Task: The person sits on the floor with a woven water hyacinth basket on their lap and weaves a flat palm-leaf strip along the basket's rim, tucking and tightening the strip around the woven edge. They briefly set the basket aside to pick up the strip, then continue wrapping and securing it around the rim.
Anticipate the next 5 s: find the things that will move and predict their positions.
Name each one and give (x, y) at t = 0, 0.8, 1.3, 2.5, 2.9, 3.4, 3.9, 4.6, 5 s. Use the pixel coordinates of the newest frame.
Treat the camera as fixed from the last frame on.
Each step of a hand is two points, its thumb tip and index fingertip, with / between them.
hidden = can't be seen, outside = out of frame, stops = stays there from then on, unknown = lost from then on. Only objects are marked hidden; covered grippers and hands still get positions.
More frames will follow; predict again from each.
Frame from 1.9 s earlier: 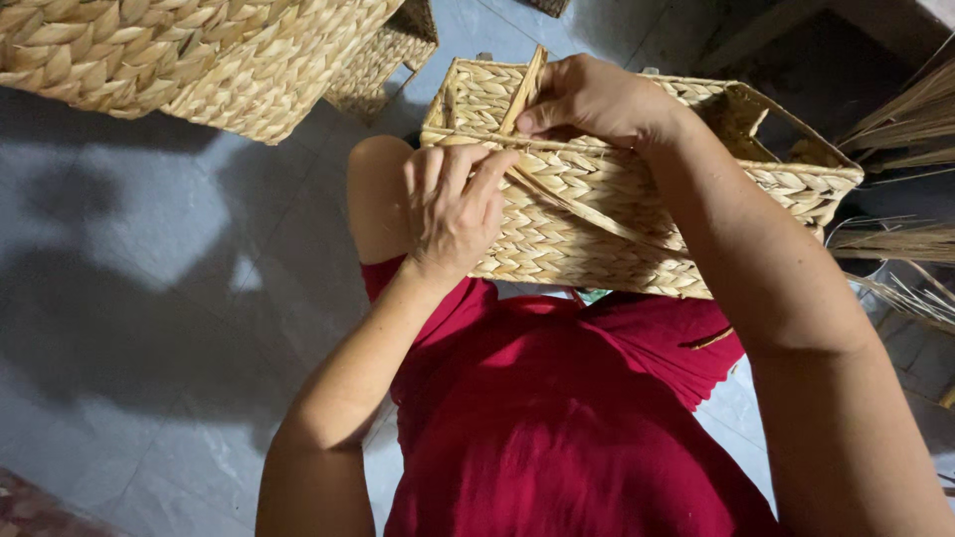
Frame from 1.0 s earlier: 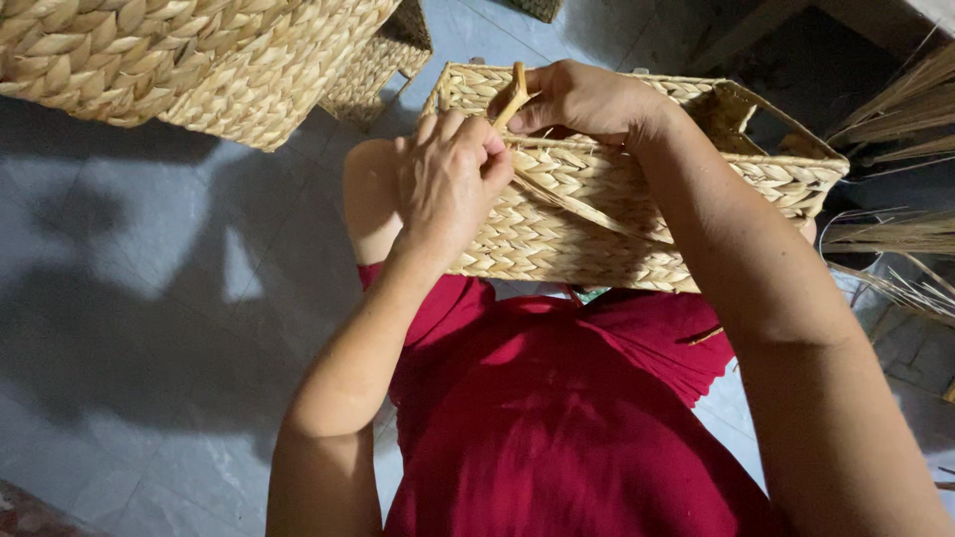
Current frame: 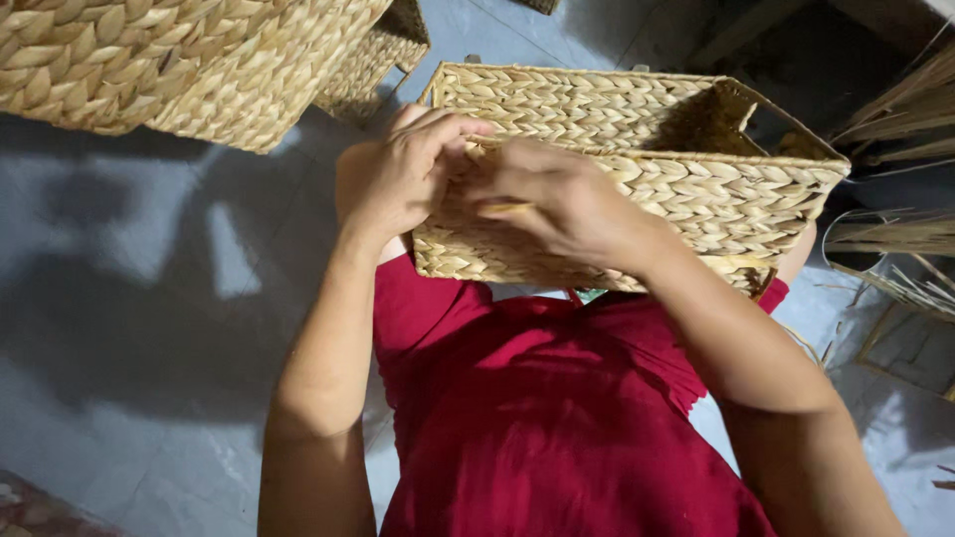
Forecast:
long flat palm-leaf strip: (504, 207) (538, 204) (693, 144) (562, 219) (552, 235) (556, 235) (561, 226) (557, 231) (567, 214)
left hand: (451, 163)/(480, 134) (440, 110)/(459, 91) (495, 113)/(501, 108) (483, 134)/(472, 144) (492, 135)/(514, 129) (500, 138)/(524, 133) (508, 138)/(521, 134) (506, 132)/(520, 130) (517, 130)/(527, 130)
right hand: (500, 215)/(496, 196) (588, 244)/(585, 226) (811, 183)/(814, 152) (522, 176)/(498, 143) (521, 179)/(506, 146) (522, 190)/(504, 143) (525, 179)/(508, 138) (516, 179)/(501, 133) (533, 183)/(539, 143)

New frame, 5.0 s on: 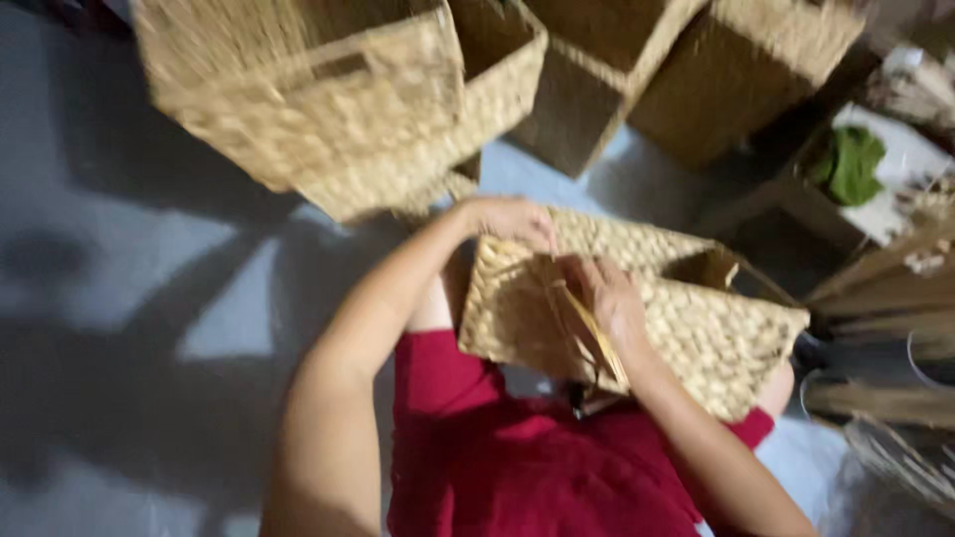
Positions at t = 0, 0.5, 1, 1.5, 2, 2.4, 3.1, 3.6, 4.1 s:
long flat palm-leaf strip: (588, 322) (548, 288) (542, 256) (550, 243) (552, 259) (549, 254) (561, 266) (568, 268) (561, 268)
left hand: (556, 252)/(563, 254) (493, 162)/(516, 142) (530, 217)/(536, 220) (543, 194)/(556, 187) (532, 275)/(547, 255) (524, 246)/(526, 242) (515, 263)/(531, 256) (546, 283)/(565, 268) (543, 288)/(561, 276)
right hand: (565, 293)/(574, 263) (580, 283)/(574, 270) (580, 256)/(564, 244) (559, 242)/(551, 235) (572, 259)/(562, 252) (560, 260)/(556, 250) (587, 268)/(575, 264) (580, 268)/(578, 264) (571, 270)/(557, 267)

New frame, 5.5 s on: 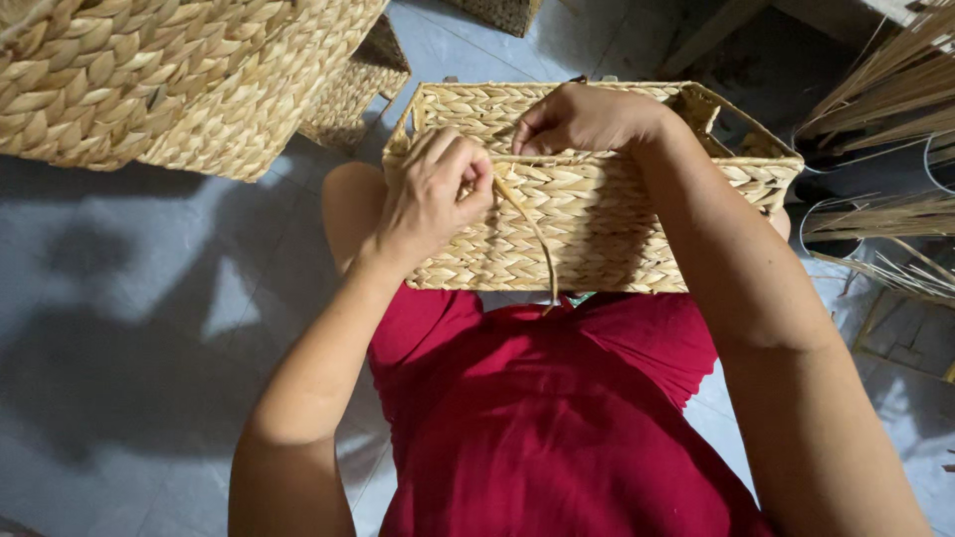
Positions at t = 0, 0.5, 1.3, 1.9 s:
long flat palm-leaf strip: (507, 158) (527, 111) (653, 164) (679, 262)
left hand: (489, 166)/(478, 168) (487, 170)/(469, 161) (436, 181)/(440, 168) (711, 356)/(776, 345)
right hand: (523, 158)/(513, 153) (551, 46)/(544, 53) (876, 148)/(871, 147) (625, 216)/(590, 220)

